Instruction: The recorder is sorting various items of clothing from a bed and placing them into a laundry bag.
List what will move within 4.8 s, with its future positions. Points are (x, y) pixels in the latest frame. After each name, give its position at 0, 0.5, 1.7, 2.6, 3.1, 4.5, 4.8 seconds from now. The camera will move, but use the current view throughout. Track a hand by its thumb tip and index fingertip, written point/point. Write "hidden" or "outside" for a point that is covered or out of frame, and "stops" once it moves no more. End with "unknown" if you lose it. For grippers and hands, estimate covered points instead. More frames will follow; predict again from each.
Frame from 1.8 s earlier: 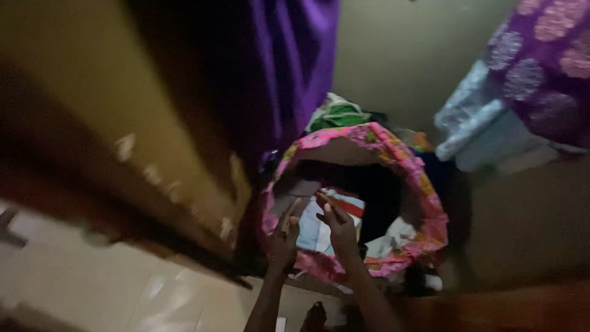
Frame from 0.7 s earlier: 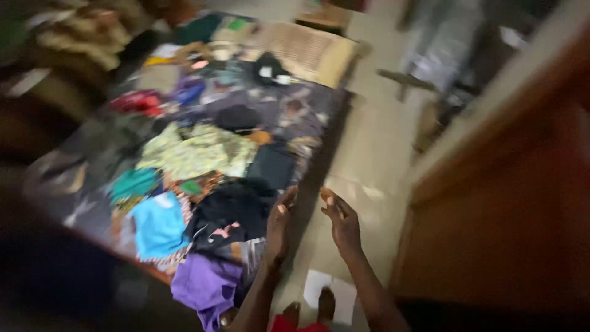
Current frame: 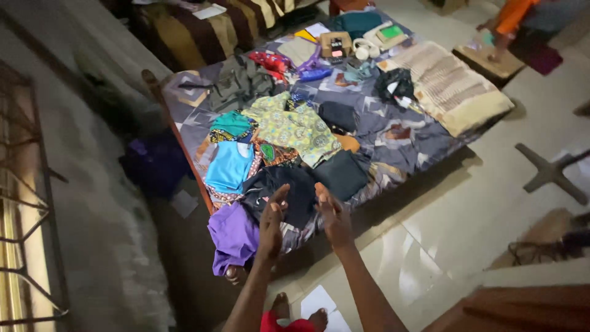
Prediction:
orange and green print cloth: (275, 154) (275, 154) (275, 154) (275, 154) (276, 150) (270, 147) (274, 132)
large yellow patterned cloth: (304, 135) (304, 135) (293, 124) (321, 117) (318, 130) stops
left hand: (274, 204)/(285, 188) (267, 183)/(275, 171) (268, 126)/(262, 130) (310, 101)/(301, 104) (276, 138)/(271, 138) (257, 118)/(253, 119) (253, 111)/(249, 111)
right hand: (324, 197)/(318, 186) (309, 179)/(306, 169) (272, 129)/(269, 113) (314, 101)/(309, 89) (288, 138)/(287, 122) (288, 129)/(283, 130) (299, 93)/(280, 100)

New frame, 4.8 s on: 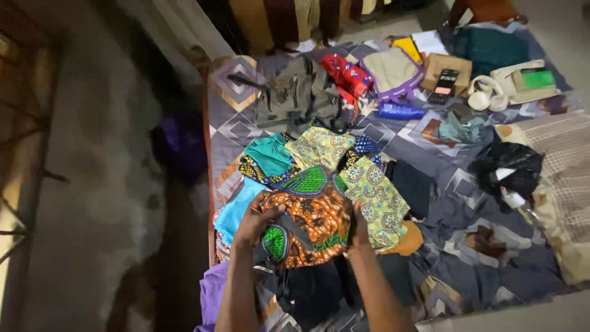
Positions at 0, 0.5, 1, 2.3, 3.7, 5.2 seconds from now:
orange and green print cloth: (305, 219) (305, 221) outside outside outside outside
left hand: (281, 207)/(277, 199) (269, 239)/(270, 227) outside outside outside outside
right hand: (357, 199)/(327, 192) (343, 220)/(341, 197) (279, 301)/(259, 299) outside outside unknown

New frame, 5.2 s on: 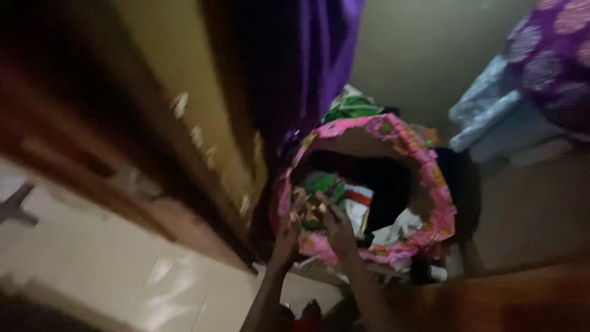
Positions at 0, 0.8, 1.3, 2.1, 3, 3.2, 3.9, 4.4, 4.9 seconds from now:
left hand: (295, 218)/(298, 210) outside outside outside unknown
right hand: (324, 210)/(319, 194) outside outside outside outside outside outside outside outside

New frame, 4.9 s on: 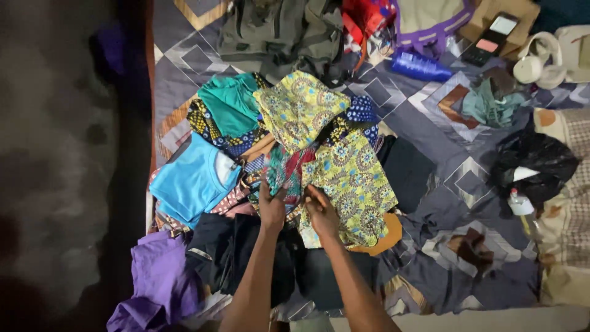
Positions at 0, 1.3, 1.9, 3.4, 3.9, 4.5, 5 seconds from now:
teal and red dotted cloth: (289, 172) (303, 294) outside outside outside outside outside
left hand: (286, 185)/(272, 167) (214, 276)/(261, 253) outside/(282, 328) outside outside outside outside
right hand: (306, 200)/(310, 187) (363, 269)/(357, 243) outside outside outside outside outside

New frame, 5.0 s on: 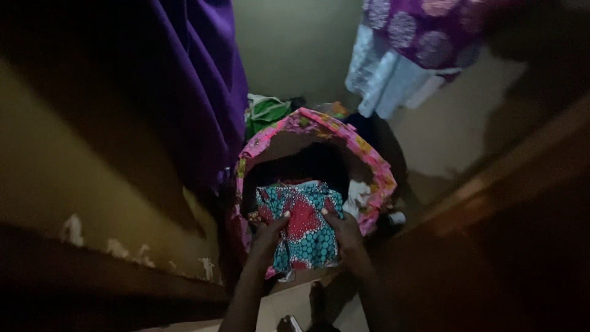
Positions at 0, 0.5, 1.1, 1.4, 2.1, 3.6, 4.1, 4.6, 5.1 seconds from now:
teal and red dotted cloth: (300, 224) (295, 173) (277, 170) (274, 184) (276, 169) hidden hidden hidden hidden
left hand: (287, 214)/(284, 207) (281, 161)/(276, 164) (284, 163)/(274, 158) (283, 164)/(278, 169) (267, 178)/(269, 171) outside outside outside unknown
right hand: (325, 211)/(321, 210) (311, 154)/(320, 146) (287, 156)/(290, 160) (286, 173)/(289, 175) (304, 163)/(305, 154) outside outside outside unknown

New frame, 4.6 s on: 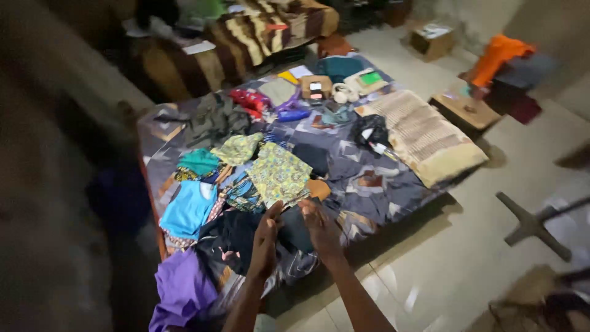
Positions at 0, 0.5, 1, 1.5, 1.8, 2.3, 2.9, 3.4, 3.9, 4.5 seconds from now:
blue checked cloth: hidden (234, 173) (234, 173) (234, 173) (234, 173) (234, 173) (229, 174) (235, 169) (234, 168) (230, 142)
left hand: (270, 221)/(278, 204) (251, 194)/(257, 182) (231, 159)/(233, 151) (230, 136)/(230, 132) (226, 136)/(226, 134) (234, 158)/(231, 157) (246, 180)/(240, 172) (230, 172)/(220, 170) (229, 167)/(221, 166) (209, 140)/(208, 138)
right hand: (305, 210)/(301, 204) (292, 182)/(288, 177) (271, 146)/(266, 143) (257, 127)/(252, 126) (246, 141)/(244, 138) (238, 162)/(234, 155) (239, 167)/(243, 164) (239, 171)/(245, 161) (241, 167)/(243, 161) (237, 128)/(239, 131)

